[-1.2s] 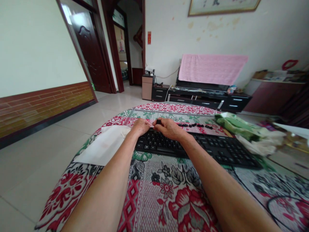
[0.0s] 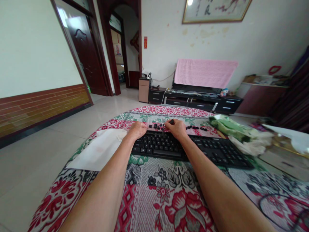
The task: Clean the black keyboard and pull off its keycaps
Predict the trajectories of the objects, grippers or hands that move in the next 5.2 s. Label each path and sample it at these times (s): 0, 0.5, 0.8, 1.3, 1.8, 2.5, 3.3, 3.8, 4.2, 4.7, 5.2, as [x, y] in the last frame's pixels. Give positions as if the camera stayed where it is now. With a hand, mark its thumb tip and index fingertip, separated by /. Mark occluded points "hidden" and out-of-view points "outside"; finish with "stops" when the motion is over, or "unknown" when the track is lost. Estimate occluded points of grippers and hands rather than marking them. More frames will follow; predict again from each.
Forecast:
small black-handled tool: [172, 122] [171, 122] [170, 122] [173, 119] [169, 122] [172, 120] [159, 125] [160, 125] [158, 127] [165, 122] [174, 121]
right hand: [166, 123]/[166, 124] [167, 124]/[166, 124] [167, 124]/[165, 123] [168, 122]/[167, 121] [166, 125]/[164, 125] [166, 122]/[166, 122] [158, 132]/[155, 132] [157, 131]/[155, 132] [156, 132]/[154, 133] [159, 127]/[159, 126] [169, 123]/[168, 123]

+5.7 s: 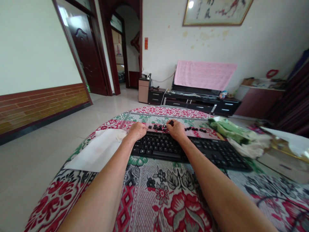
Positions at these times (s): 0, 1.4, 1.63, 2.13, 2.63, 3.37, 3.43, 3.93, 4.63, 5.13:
small black-handled tool: [171, 123] [167, 125] [164, 126] [163, 127] [166, 126] [178, 122] [177, 123] [177, 123] [175, 125] [172, 128]
left hand: [145, 129]/[148, 130] [145, 129]/[147, 130] [145, 129]/[148, 130] [145, 129]/[148, 130] [145, 129]/[148, 130] [145, 129]/[148, 130] [145, 129]/[148, 130] [145, 129]/[148, 130] [148, 131]/[151, 131] [152, 131]/[154, 132]
right hand: [168, 125]/[167, 125] [162, 130]/[162, 130] [161, 133]/[160, 134] [161, 133]/[159, 135] [161, 133]/[161, 133] [174, 123]/[172, 125] [173, 124]/[171, 125] [173, 125]/[171, 125] [170, 129]/[169, 129] [167, 132]/[165, 133]

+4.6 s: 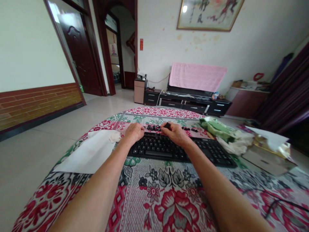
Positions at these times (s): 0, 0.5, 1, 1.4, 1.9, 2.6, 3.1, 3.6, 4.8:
small black-handled tool: [168, 126] [164, 128] [162, 129] [161, 129] [158, 129] [162, 128] [169, 124] [173, 124] [171, 124]
right hand: [162, 129]/[162, 129] [160, 133]/[158, 133] [159, 134]/[157, 135] [158, 134]/[156, 135] [157, 134]/[154, 135] [159, 133]/[158, 134] [163, 126]/[163, 127] [169, 127]/[168, 125] [167, 126]/[166, 126]

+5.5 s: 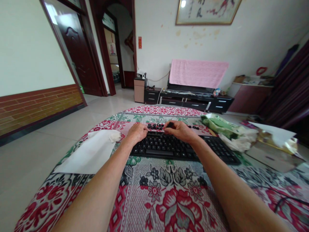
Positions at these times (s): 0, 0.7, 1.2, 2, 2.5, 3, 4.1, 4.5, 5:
small black-handled tool: [170, 125] [168, 127] [171, 124] [167, 125] [171, 123] [165, 131] [180, 120] [175, 125] [172, 126]
left hand: [146, 131]/[149, 131] [146, 131]/[149, 131] [157, 134]/[158, 132] [155, 134]/[158, 133] [155, 134]/[158, 133] [150, 129]/[155, 129] [147, 130]/[149, 131] stops
right hand: [165, 130]/[164, 129] [163, 132]/[162, 133] [165, 128]/[166, 128] [163, 130]/[161, 130] [167, 126]/[166, 126] [162, 134]/[156, 132] [172, 123]/[172, 124] [172, 128]/[171, 128] [171, 130]/[171, 129]

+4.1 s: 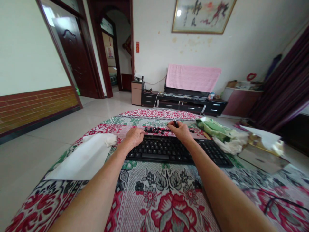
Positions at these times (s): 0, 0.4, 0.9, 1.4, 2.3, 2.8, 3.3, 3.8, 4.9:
small black-handled tool: [175, 124] [171, 128] [168, 129] [186, 120] [167, 133] [165, 132] [167, 131] [176, 126] [175, 126]
left hand: [143, 134]/[146, 134] [144, 134]/[147, 134] [144, 134]/[147, 135] [152, 135]/[153, 135] [154, 138]/[156, 136] stops
right hand: [168, 126]/[168, 127] [168, 131]/[167, 131] [168, 133]/[168, 133] [183, 121]/[177, 126] [164, 137]/[162, 139] [163, 136]/[161, 138] [164, 135]/[162, 139] [170, 128]/[168, 130] [172, 128]/[171, 128]

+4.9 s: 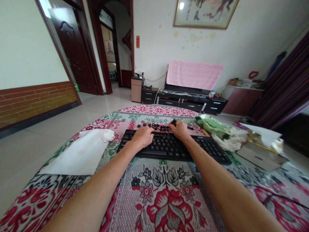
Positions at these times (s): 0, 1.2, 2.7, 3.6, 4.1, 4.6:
small black-handled tool: [174, 122] [170, 125] [168, 127] [170, 126] [167, 127] [172, 120]
right hand: [171, 124]/[170, 125] [166, 131]/[166, 133] [165, 133]/[164, 135] [166, 132]/[165, 133] [165, 133]/[164, 135] [166, 124]/[166, 125]

